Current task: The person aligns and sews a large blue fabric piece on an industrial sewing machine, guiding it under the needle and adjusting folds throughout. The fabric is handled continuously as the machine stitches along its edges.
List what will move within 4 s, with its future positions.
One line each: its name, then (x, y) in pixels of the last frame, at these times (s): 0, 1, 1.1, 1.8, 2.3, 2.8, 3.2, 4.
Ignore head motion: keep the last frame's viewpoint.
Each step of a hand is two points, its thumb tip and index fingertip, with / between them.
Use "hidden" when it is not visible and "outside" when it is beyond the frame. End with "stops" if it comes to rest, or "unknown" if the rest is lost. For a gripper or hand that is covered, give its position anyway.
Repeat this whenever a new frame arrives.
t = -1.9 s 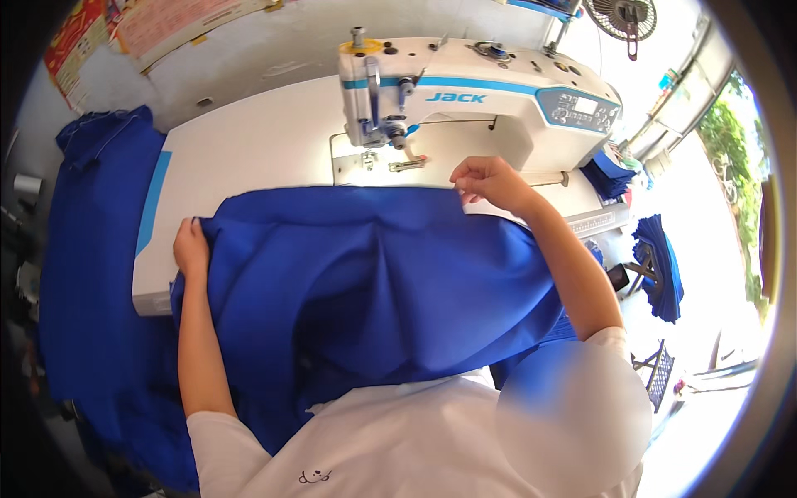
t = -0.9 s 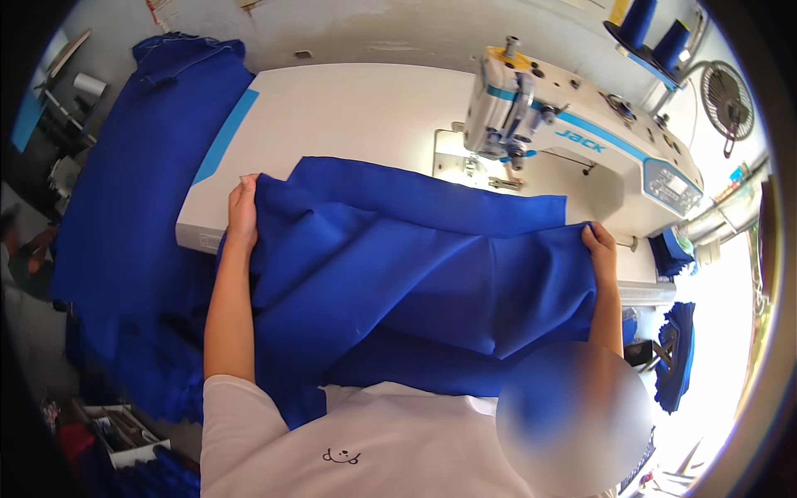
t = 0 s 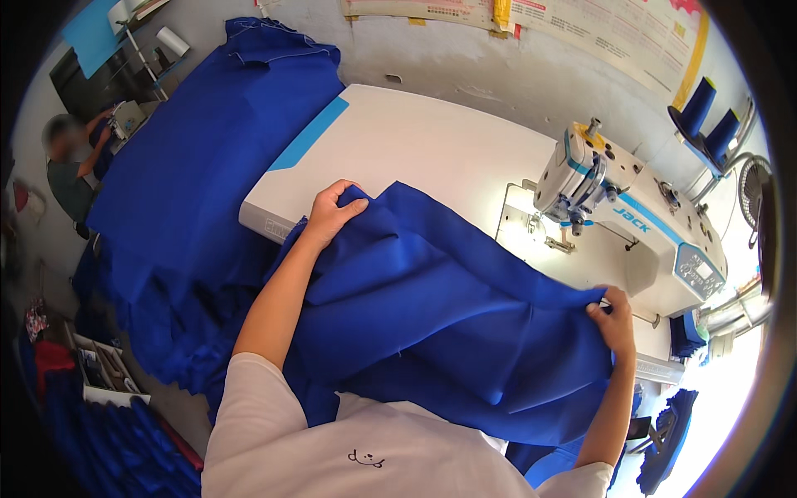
large blue fabric piece: (436, 324) (411, 395) (393, 370) (448, 320) (439, 314) (400, 316) (384, 336) (414, 327)
left hand: (366, 196)/(364, 194) (386, 325)/(402, 326) (271, 269)/(290, 260) (458, 221)/(452, 216) (338, 200)/(344, 193) (339, 201)/(345, 199) (414, 275)/(434, 270) (435, 219)/(435, 206)
right hand: (590, 307)/(598, 292) (489, 394)/(520, 391) (588, 397)/(609, 386) (539, 317)/(567, 283) (561, 313)/(561, 300) (582, 326)/(577, 308) (538, 394)/(540, 380) (439, 219)/(443, 211)

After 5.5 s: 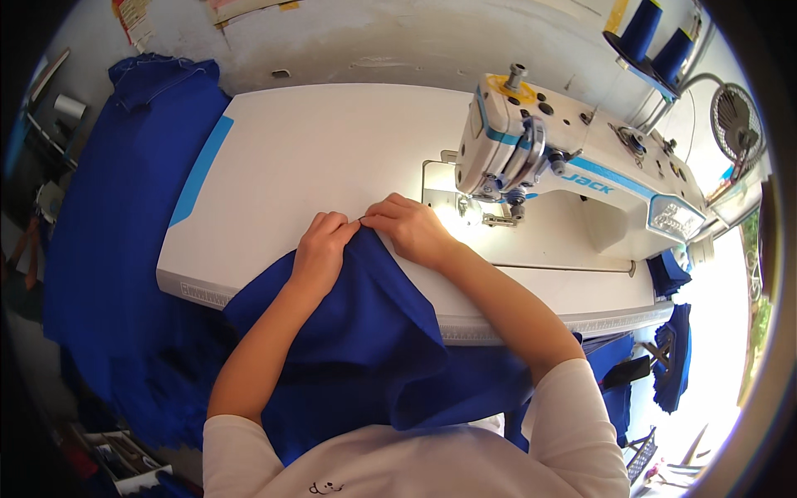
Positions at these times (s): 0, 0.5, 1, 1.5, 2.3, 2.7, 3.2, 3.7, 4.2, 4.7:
large blue fabric piece: (361, 342) (377, 337) (377, 334) (370, 318) (453, 362) (294, 338) (294, 300) (285, 314) (288, 321) (306, 302)
left hand: (346, 237)/(356, 224) (439, 224)/(450, 219) (434, 214)/(445, 208) (288, 357)/(285, 332) (312, 470)/(310, 464) unknown
right hand: (384, 229)/(372, 224) (463, 270)/(448, 251) (458, 267)/(444, 246) (496, 415)/(461, 368) (652, 342)/(647, 336) (492, 392)/(494, 400) (397, 461)/(399, 454) (407, 460)/(411, 451) (453, 291)/(438, 269) (433, 443)/(423, 438)

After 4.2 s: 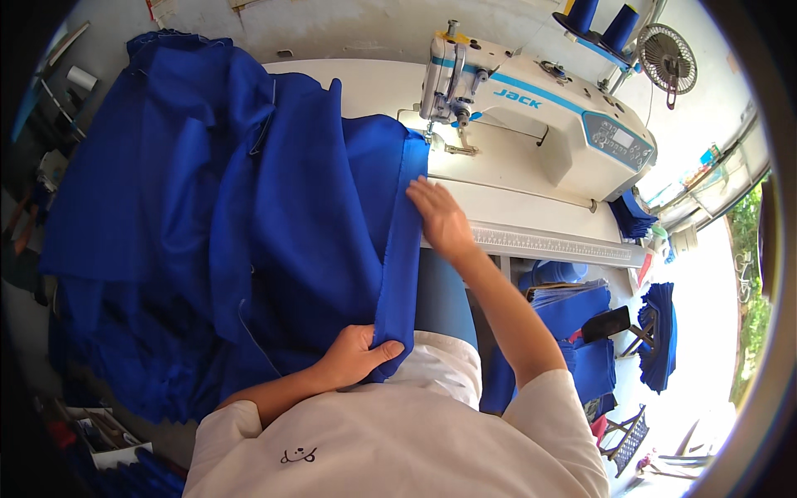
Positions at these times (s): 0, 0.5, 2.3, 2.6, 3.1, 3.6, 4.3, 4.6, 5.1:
large blue fabric piece: (280, 218) (298, 201) (322, 138) (327, 170) (289, 164) (266, 160) (274, 184) (299, 177) (295, 167)
left hand: (402, 345)/(399, 347) (442, 289)/(438, 282) (407, 135)/(412, 132) (388, 109)/(386, 107) (330, 263)/(319, 217) (188, 290)/(188, 275) (332, 429)/(335, 423) (370, 418)/(371, 408) (416, 221)/(430, 193)
right hand: (425, 210)/(410, 189) (406, 351)/(396, 339) (417, 188)/(412, 175) (413, 204)/(396, 192) (352, 225)/(352, 228) (379, 185)/(377, 166) (424, 203)/(410, 196) (416, 322)/(410, 308) (418, 308)/(410, 300)

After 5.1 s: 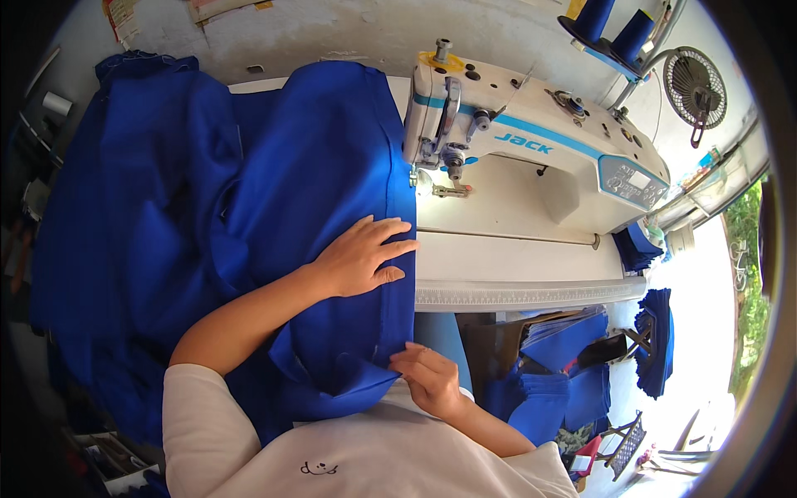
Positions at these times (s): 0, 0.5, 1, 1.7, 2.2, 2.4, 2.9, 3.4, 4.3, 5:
large blue fabric piece: (261, 224) (263, 211) (257, 193) (260, 191) (252, 191) (260, 202) (250, 218) (244, 207) (257, 197) (251, 186)
left hand: (401, 274)/(415, 243) (393, 312)/(408, 282) (395, 236)/(412, 220) (400, 234)/(407, 209) (337, 205)/(341, 196) (276, 303)/(276, 293) (380, 201)/(383, 192) (404, 249)/(411, 217) (394, 296)/(410, 257) (379, 260)/(405, 239)
right hand: (405, 370)/(396, 367) (401, 355)/(393, 352) (407, 280)/(403, 272) (423, 295)/(408, 290) (406, 291)/(395, 289) (402, 291)/(392, 291) (405, 294)/(396, 290) (406, 294)/(396, 290) (413, 286)/(413, 272) (416, 243)/(415, 240)

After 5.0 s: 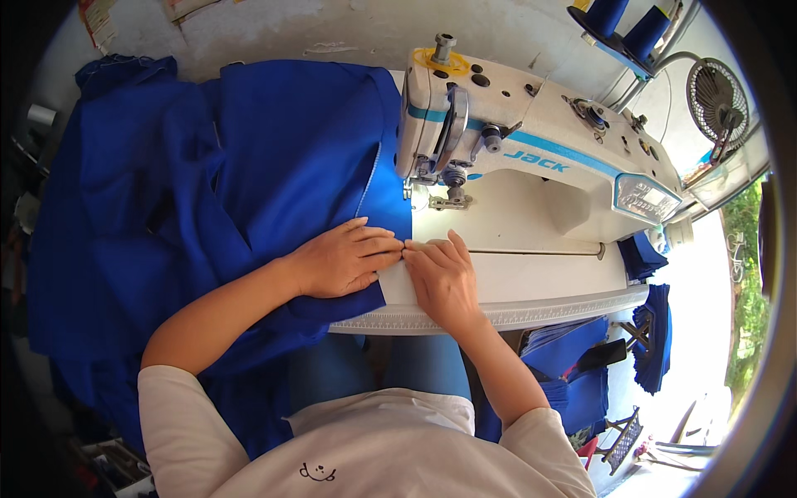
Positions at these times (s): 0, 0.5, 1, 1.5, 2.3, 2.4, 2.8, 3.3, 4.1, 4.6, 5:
large blue fabric piece: (230, 205) (232, 192) (225, 199) (225, 238) (284, 275) (287, 277) (272, 268) (266, 264) (267, 246) (276, 249) (274, 247)
left hand: (372, 277)/(400, 255) (376, 211)/(397, 201) (218, 219)/(208, 212) (344, 409)/(343, 400) (277, 248)/(255, 218) (284, 235)/(268, 206) (387, 248)/(409, 218) (390, 236)/(411, 216) (391, 221)/(390, 211) (375, 225)/(379, 193) (388, 248)/(414, 241)
right hand: (412, 261)/(411, 257) (409, 234)/(407, 214) (409, 231)/(407, 222) (371, 326)/(378, 334) (453, 350)/(459, 339) (467, 342)/(472, 331) (446, 269)/(452, 251) (444, 265)/(438, 259) (446, 236)/(453, 215) (524, 293)/(516, 294) (462, 255)/(469, 245)

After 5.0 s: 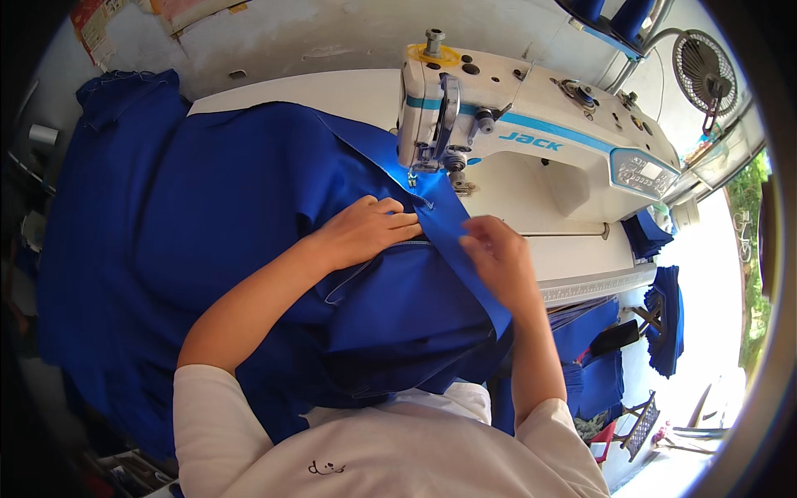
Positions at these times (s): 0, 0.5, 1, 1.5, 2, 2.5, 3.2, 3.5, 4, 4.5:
left hand: (397, 238)/(421, 230) (407, 207)/(425, 203) (419, 210)/(422, 208) (399, 221)/(409, 212) (406, 210)/(414, 201) (405, 195)/(410, 193) (406, 199)/(409, 197) (406, 198)/(409, 195) (407, 200)/(410, 194) (400, 203)/(410, 200)
right hand: (468, 240)/(474, 230) (431, 234)/(442, 227) (434, 234)/(440, 223) (430, 242)/(427, 229) (426, 241)/(422, 230) (421, 232)/(419, 215) (420, 230)/(419, 213) (420, 226)/(419, 210) (420, 228)/(418, 215) (417, 222)/(416, 211)

